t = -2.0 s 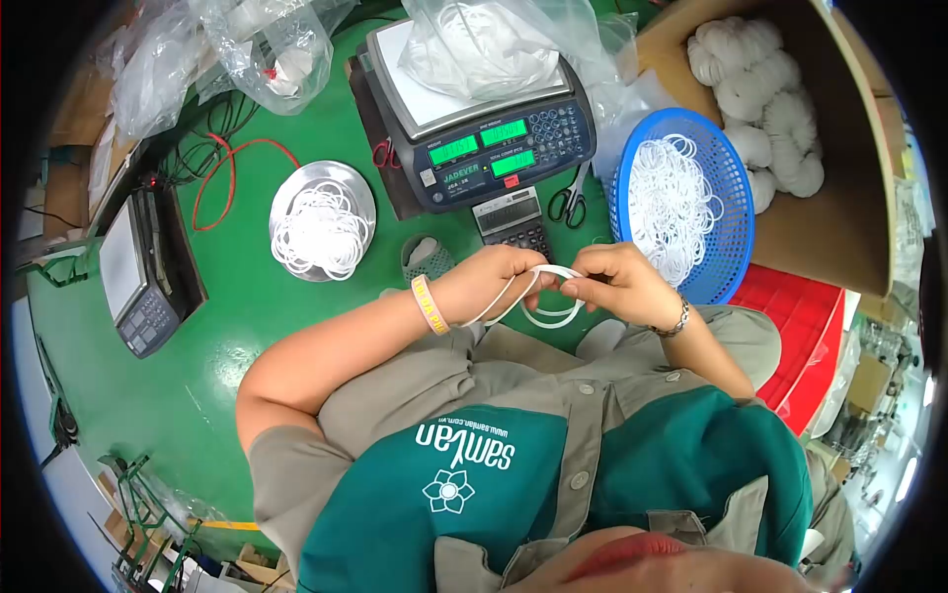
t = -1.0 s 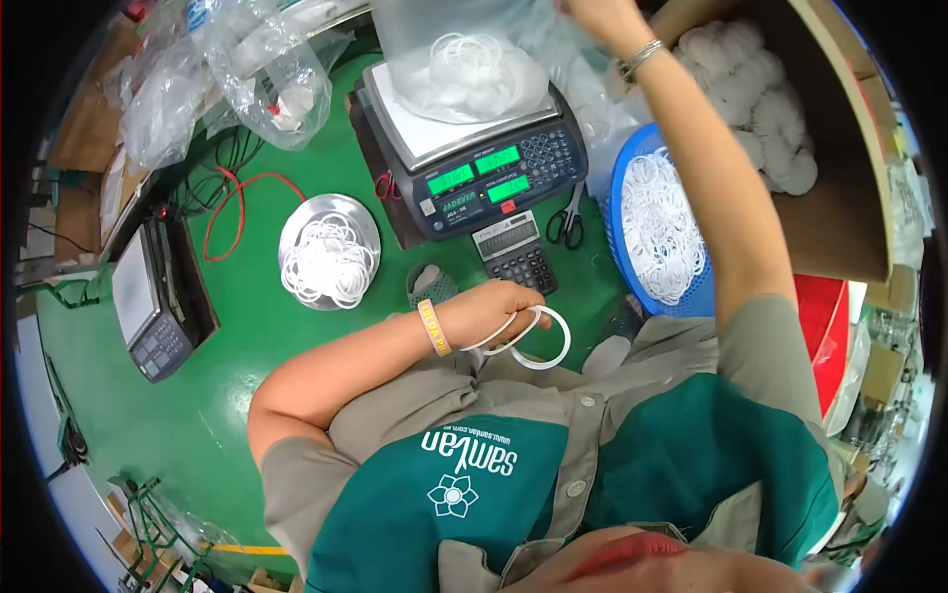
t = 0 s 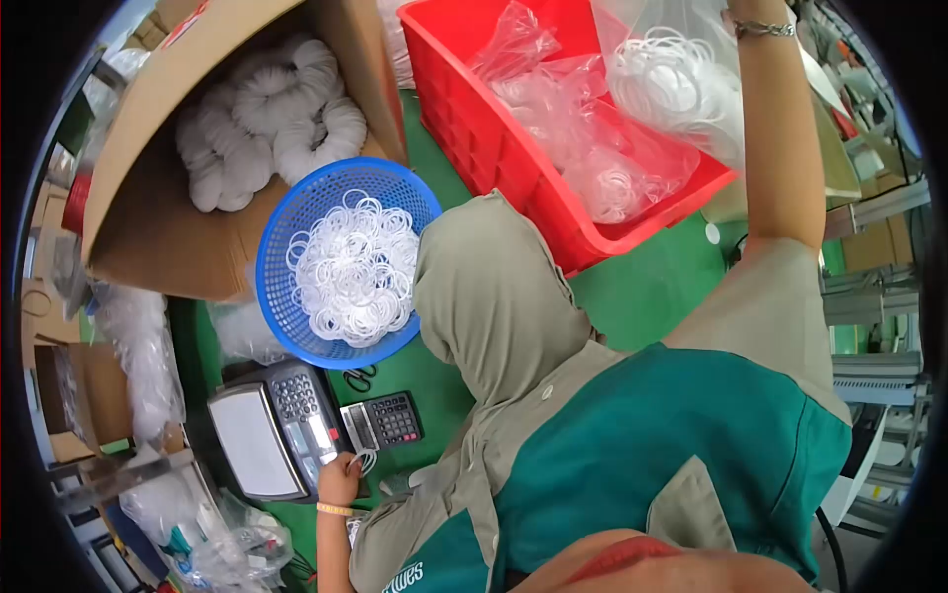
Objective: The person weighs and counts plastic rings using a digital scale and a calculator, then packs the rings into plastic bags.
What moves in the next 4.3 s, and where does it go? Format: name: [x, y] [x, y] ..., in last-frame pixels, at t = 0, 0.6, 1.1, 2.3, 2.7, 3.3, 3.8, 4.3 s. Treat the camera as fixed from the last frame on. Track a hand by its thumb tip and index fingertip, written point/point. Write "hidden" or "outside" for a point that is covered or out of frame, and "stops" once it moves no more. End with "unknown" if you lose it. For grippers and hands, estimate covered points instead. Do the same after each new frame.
clear plastic bag full of white rings: [674, 77] [594, 78] [590, 143] [592, 153] [604, 149] stops
a few white plastic rings: [363, 463] [335, 476] [327, 476] [328, 474] [308, 415] hidden hidden hidden
clear plastic bag: [260, 326] [260, 326] [260, 326] [260, 326] [260, 326] [260, 326] [247, 315] [235, 294]
left hand: [358, 463]/[357, 465] [331, 473]/[329, 476] [321, 473]/[317, 477] [321, 473]/[317, 480] [299, 417]/[306, 420] outside/[325, 592] [347, 542]/[349, 537] [352, 538]/[351, 533]
right hand: outside [694, 6]/[688, 7] [648, 121]/[651, 121] [635, 144]/[625, 119] [420, 91]/[398, 75] [359, 268]/[355, 262] [265, 333]/[264, 329] [244, 295]/[246, 290]

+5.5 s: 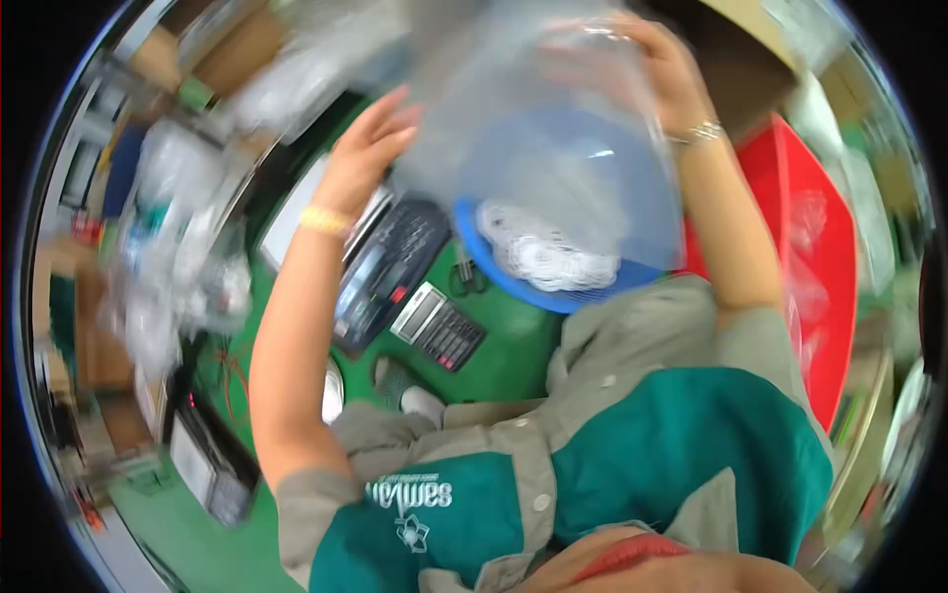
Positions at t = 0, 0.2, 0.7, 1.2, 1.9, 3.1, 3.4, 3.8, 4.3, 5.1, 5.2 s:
clear plastic bag full of white rings: [806, 304] [806, 304] [806, 304] [806, 304] [761, 361] [801, 308] stops
clear plastic bag: [541, 133] [500, 132] [472, 235] [406, 184] [425, 214] [387, 219] [382, 214] [366, 220] [386, 248] [427, 296] [428, 301]
left hand: [406, 133]/[403, 95] [376, 140]/[385, 129] [471, 32]/[445, 55] [191, 122]/[204, 121] [327, 133]/[317, 152] [279, 176]/[271, 164] [305, 220]/[291, 180] [296, 251]/[278, 209] [312, 285]/[318, 232] [507, 291]/[490, 273] [504, 292]/[499, 284]
right hand: [624, 24]/[568, 26] [584, 69]/[568, 59] [492, 148]/[467, 152] [680, 161]/[660, 119] [745, 404]/[737, 399] [787, 191]/[778, 188] [594, 176]/[604, 178] [538, 167]/[559, 168] [517, 211]/[521, 205] [519, 243]/[512, 219] [510, 234]/[506, 219]

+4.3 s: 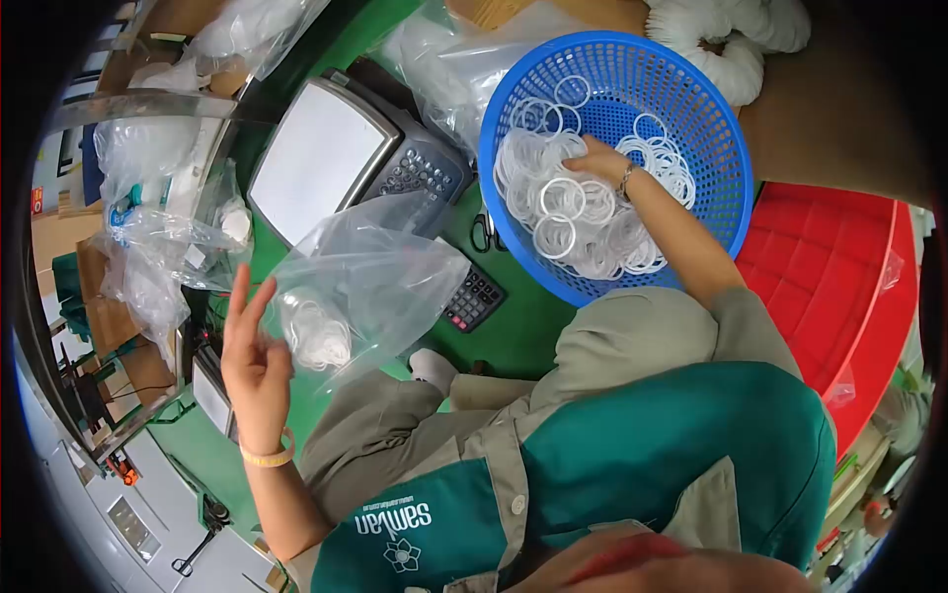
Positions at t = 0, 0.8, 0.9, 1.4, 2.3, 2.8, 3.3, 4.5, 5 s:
clear plastic bag: [363, 285] [432, 290] [435, 288] [458, 295] [467, 333] [542, 317] [492, 297] [318, 400] [266, 397]
small bunch of white plastic rings: hidden [542, 184] [539, 175] [572, 155] [692, 110] [533, 292] [524, 307] [320, 389] hidden
left hand: [277, 349]/[268, 284] [530, 298]/[512, 272] [527, 288]/[523, 279] [431, 280]/[431, 283] [411, 288]/[429, 222] [495, 309]/[473, 204] [404, 344]/[412, 266] [192, 378]/[194, 334] [168, 439]/[158, 422]
right hand: [561, 164]/[567, 149] [558, 198]/[554, 164] [548, 189]/[546, 164] [581, 165]/[582, 137] [701, 118]/[682, 105] [534, 286]/[526, 263] [621, 189]/[655, 164] [538, 257]/[544, 248] [480, 347]/[468, 339]

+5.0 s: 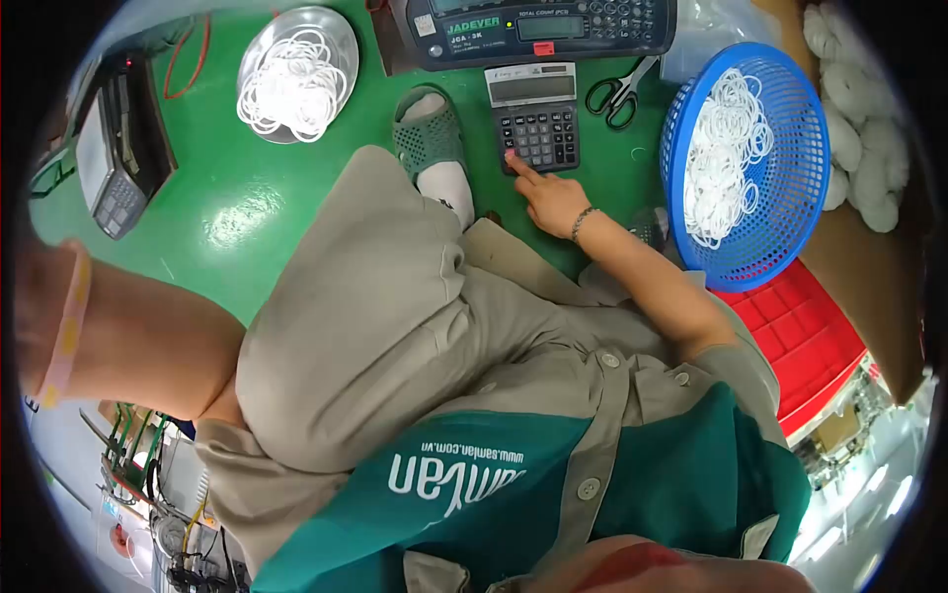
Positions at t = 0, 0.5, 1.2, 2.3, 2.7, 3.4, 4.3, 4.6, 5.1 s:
clear plastic bag: [393, 56] [181, 91] [166, 85] [198, 97] [190, 105] hidden [861, 257] [861, 279] [858, 368]
small bunch of white plastic rings: hidden hidden hidden hidden hidden [671, 64] [853, 270] [856, 287] [867, 357]
right hand: [536, 205]/[525, 189] [569, 182]/[564, 170] [559, 204]/[549, 191] [576, 192]/[564, 166] [601, 176]/[596, 164] [712, 127]/[744, 103] [685, 232]/[682, 153] [692, 245]/[682, 169] [765, 197]/[769, 169]

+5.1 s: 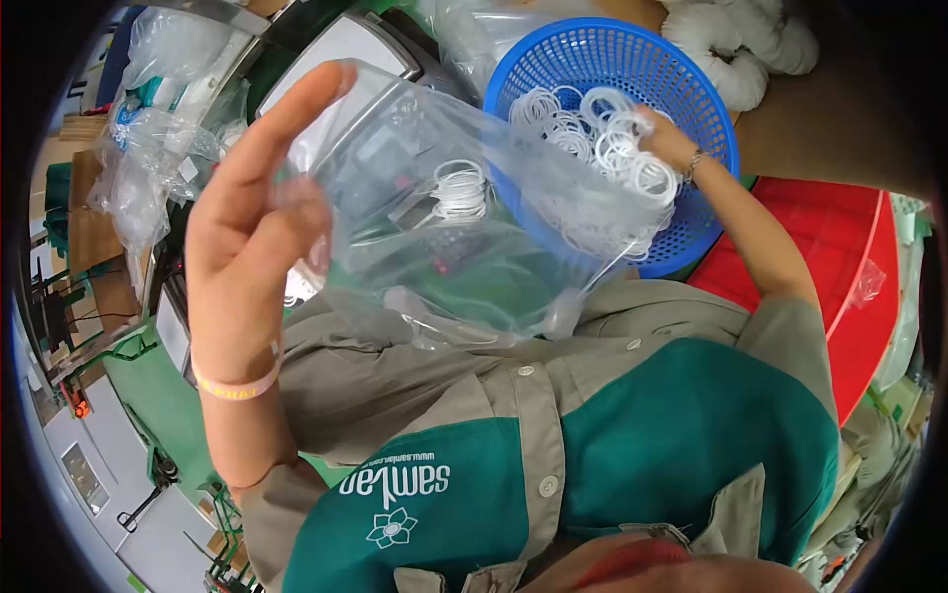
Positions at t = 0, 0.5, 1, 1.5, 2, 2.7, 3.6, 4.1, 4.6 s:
clear plastic bag: [452, 215] [470, 183] [456, 188] [449, 99] [435, 88] [430, 91] [436, 198] [523, 205] [466, 174]
small bunch of white plastic rings: [461, 193] [444, 216] [427, 219] hidden hidden hidden hidden hidden hidden
loose bunch of white plastic rings: [628, 145] [719, 33] [477, 135] [470, 134] [466, 107] [459, 111] [450, 233] hidden hidden
large bunch of white plastic rings: hidden hidden hidden hidden hidden [573, 166] [708, 25] [528, 203] [476, 258]
left hand: [313, 201]/[318, 79] [515, 51]/outside [495, 36]/[533, 2] [294, 80]/[332, 0] [286, 67]/[298, 6] [267, 80]/[293, 30] [457, 101]/outside [537, 192]/[567, 29] [437, 115]/outside
right hand: [638, 146]/[622, 120] [749, 32]/[734, 6] [514, 152]/[482, 100] [642, 162]/[649, 114] [644, 153]/[658, 161] [578, 163]/[570, 144] [744, 45]/[716, 3] [516, 184]/[523, 123] [549, 187]/[535, 165]

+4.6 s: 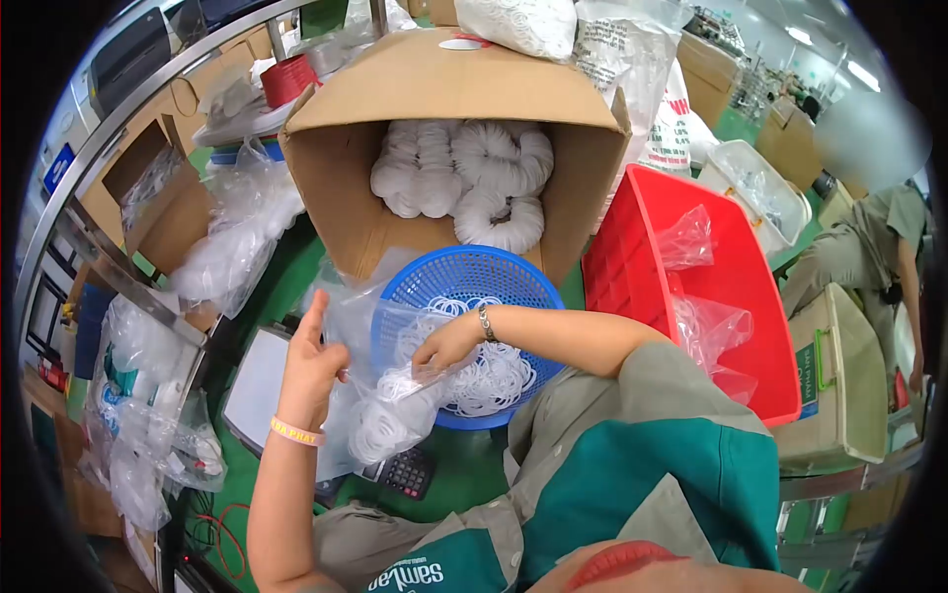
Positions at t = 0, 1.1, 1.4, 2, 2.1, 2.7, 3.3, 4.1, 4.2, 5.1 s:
left hand: [345, 356]/[322, 294] [309, 340]/[291, 294] [309, 337]/[291, 296] [307, 336]/[289, 297] [307, 337]/[289, 297] [307, 337]/[289, 298] [308, 337]/[289, 297] [308, 339]/[288, 301] [308, 340]/[289, 301] [299, 343]/[296, 309]
right hand: [421, 379]/[413, 375] [411, 348]/[414, 345] [411, 342]/[416, 342] [412, 346]/[422, 343] [412, 346]/[423, 342] [415, 345]/[432, 340] [413, 344]/[426, 339] [416, 346]/[433, 341] stops

